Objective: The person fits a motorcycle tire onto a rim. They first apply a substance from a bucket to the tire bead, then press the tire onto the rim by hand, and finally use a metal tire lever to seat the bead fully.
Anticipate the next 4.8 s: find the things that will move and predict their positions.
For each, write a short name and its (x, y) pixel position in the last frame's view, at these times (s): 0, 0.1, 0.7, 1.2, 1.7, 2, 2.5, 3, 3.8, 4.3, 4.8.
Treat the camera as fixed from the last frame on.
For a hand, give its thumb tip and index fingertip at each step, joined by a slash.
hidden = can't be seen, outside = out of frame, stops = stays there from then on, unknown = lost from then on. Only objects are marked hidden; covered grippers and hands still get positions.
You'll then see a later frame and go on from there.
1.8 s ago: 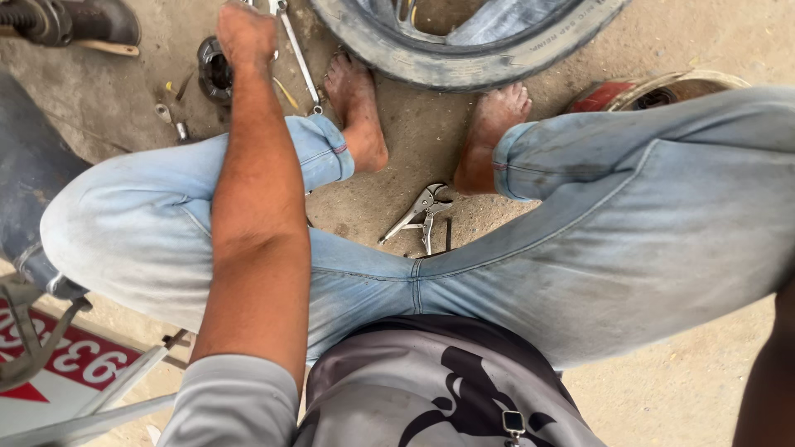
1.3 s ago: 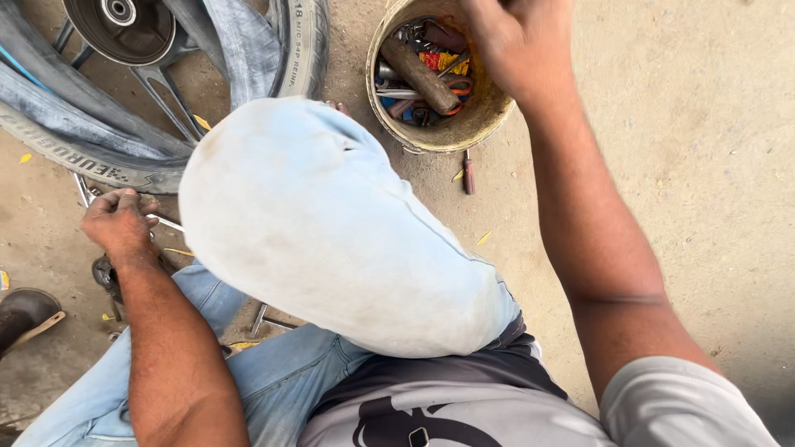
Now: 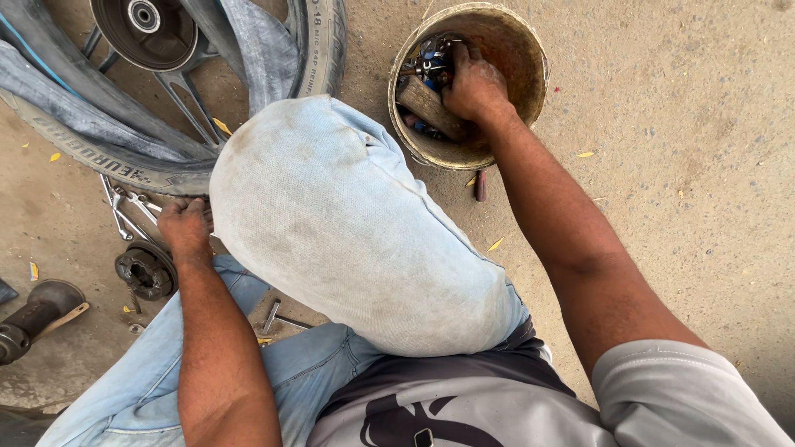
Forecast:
left hand: (201, 196)/(202, 196) (205, 196)/(205, 196) (214, 198)/(214, 196) (217, 203)/(216, 195) (217, 199)/(213, 191) (217, 199)/(212, 190) (218, 200)/(214, 190) (220, 193)/(218, 190) (223, 196)/(220, 194) (222, 194)/(220, 196) (221, 196)/(227, 195)
right hand: (447, 86)/(462, 47) (444, 84)/(460, 58) (441, 54)/(455, 40) (443, 55)/(444, 40) (446, 44)/(447, 32) (446, 43)/(446, 31) (440, 52)/(443, 41) (467, 57)/(468, 40) (461, 94)/(469, 84) (448, 68)/(456, 61) (423, 55)/(430, 50)

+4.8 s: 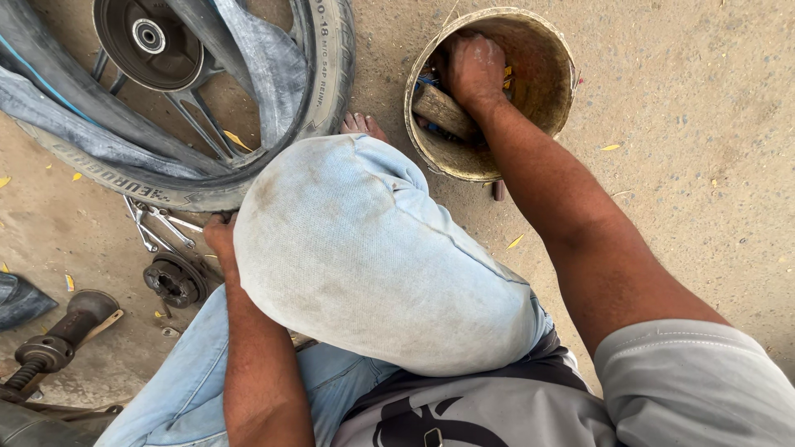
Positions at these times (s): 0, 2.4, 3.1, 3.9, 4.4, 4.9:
dark inner tube with blue stripe: (65, 89) (154, 119) outside outside outside outside
left hand: (240, 207)/(246, 205) (256, 122)/(261, 115) (266, 102)/(261, 99) stops

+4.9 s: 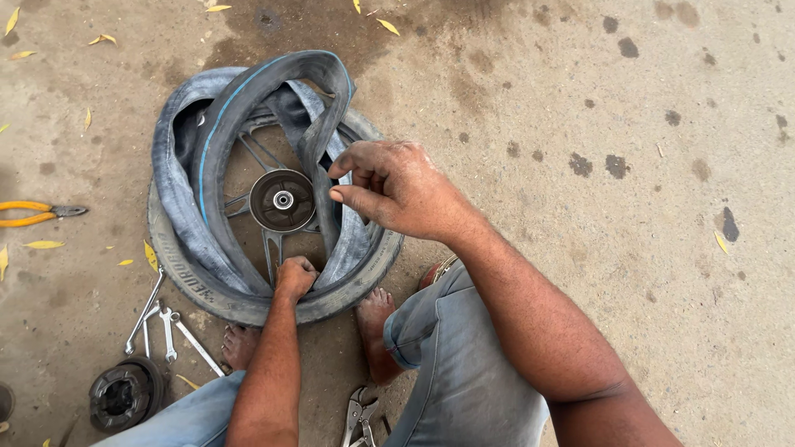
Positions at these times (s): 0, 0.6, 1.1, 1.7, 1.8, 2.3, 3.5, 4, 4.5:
dark inner tube with blue stripe: (245, 93) (231, 104) (233, 106) (233, 102) stops
right hand: (336, 195)/(340, 176) (344, 195)/(345, 175) (346, 196)/(348, 177) (343, 199)/(345, 178) (344, 198)/(346, 178) (350, 197)/(350, 176) (347, 200)/(349, 177) (351, 200)/(352, 177) (354, 197)/(355, 175)

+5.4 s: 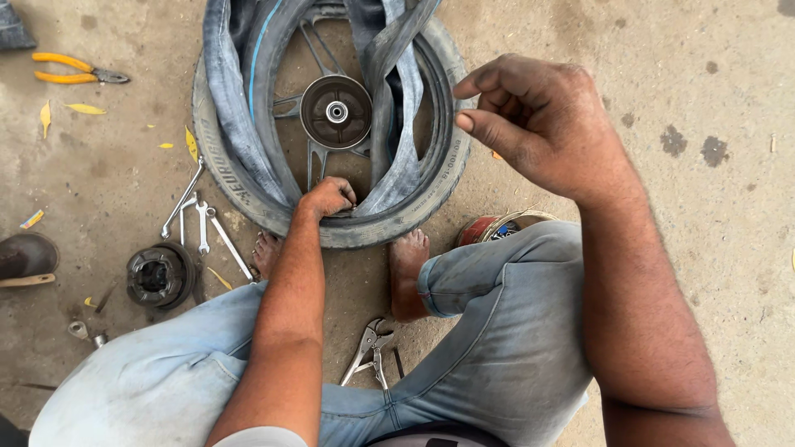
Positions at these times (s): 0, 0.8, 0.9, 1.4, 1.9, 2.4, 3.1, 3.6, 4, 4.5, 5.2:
dark inner tube with blue stripe: (267, 43) (273, 157) (274, 157) (274, 158) (371, 139) (435, 137) (448, 150) (458, 119) (452, 112) (452, 100) (459, 109)
pale grey rubber tube liner: (401, 171) (401, 171) (401, 171) (401, 171) (401, 171) (436, 131) (428, 127) (403, 148) (409, 143) (406, 140) (406, 137)
left hand: (361, 204)/(360, 198) (358, 207)/(356, 203) (359, 208)/(359, 203) (359, 210)/(356, 204) (325, 192)/(314, 190) (367, 175)/(348, 161) (363, 188)/(341, 179) (382, 156)/(368, 170) (381, 155)/(364, 157) (390, 164)/(361, 161) (361, 193)/(360, 183)

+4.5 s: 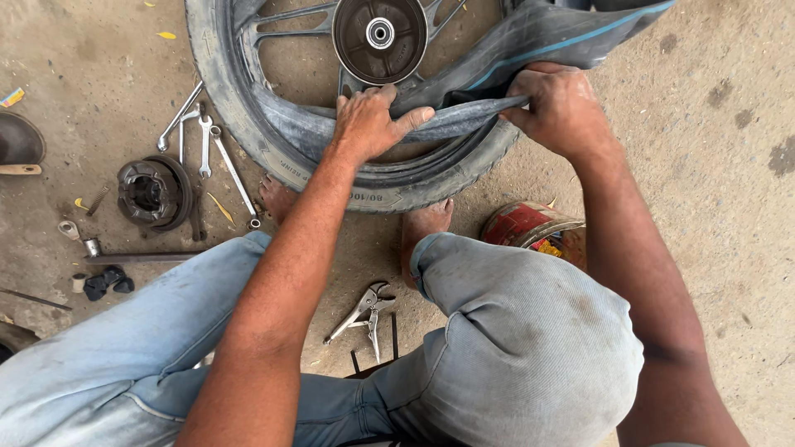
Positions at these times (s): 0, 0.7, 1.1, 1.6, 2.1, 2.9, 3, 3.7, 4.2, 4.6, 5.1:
motorcycle wheel with tire: (379, 35) (379, 36) (380, 33) (390, 54) (392, 59) (382, 56) (386, 59) (389, 53) stops
dark inner tube with blue stripe: (534, 47) (455, 84) (521, 135) (574, 134) (542, 145) (419, 257) (415, 263) (443, 166) (441, 189) (421, 211) (399, 303)
pale grey rubber tube liner: (466, 117) (481, 112) (480, 116) (507, 116) (503, 121) (476, 148) (473, 150) (478, 139) stops
left hand: (432, 117)/(397, 102) (389, 142)/(390, 129) (375, 194)/(366, 160) (406, 234)/(400, 187) (415, 237)/(404, 199) (411, 203)/(402, 169) (383, 205)/(379, 157) (333, 193)/(335, 183) (344, 209)/(351, 177) (374, 211)/(374, 176) (381, 187)/(380, 179)
right hand: (503, 113)/(514, 99) (401, 154)/(385, 105) (384, 148)/(400, 117) (410, 168)/(423, 139) (406, 174)/(418, 142) (398, 173)/(409, 173) (395, 180)/(409, 177) (403, 192)/(422, 173) (400, 187)/(420, 169) (396, 185)/(419, 168) (399, 171)/(399, 165)

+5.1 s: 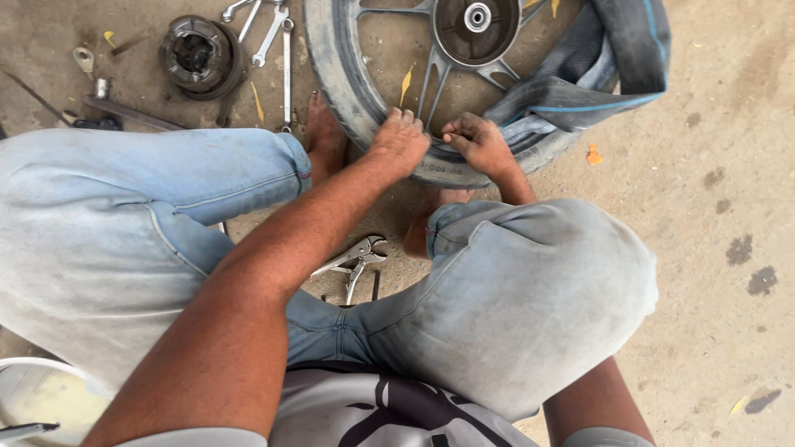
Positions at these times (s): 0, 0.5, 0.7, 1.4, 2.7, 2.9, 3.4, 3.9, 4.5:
dark inner tube with blue stripe: (594, 106) (594, 106) (564, 130) (585, 64) (566, 17) outside (574, 7) outside (515, 22)
pale grey rubber tube liner: (527, 128) (527, 128) (527, 128) (515, 140) (595, 105) (601, 70) (617, 64) (574, 46) (547, 70)
left hand: (416, 147)/(416, 140) (342, 101)/(345, 73) (435, 105)/(429, 75) (474, 132)/(459, 115) (446, 147)/(445, 114) (424, 137)/(419, 99) (421, 141)/(410, 129) (423, 140)/(407, 133) (329, 150)/(367, 103)
right hand: (444, 135)/(444, 130) (525, 178)/(502, 175) (556, 167)/(539, 165) (547, 119)/(587, 106) (462, 145)/(458, 95) (456, 129)/(446, 98) (436, 140)/(450, 139) (431, 140)/(441, 142) (420, 136)/(433, 145)

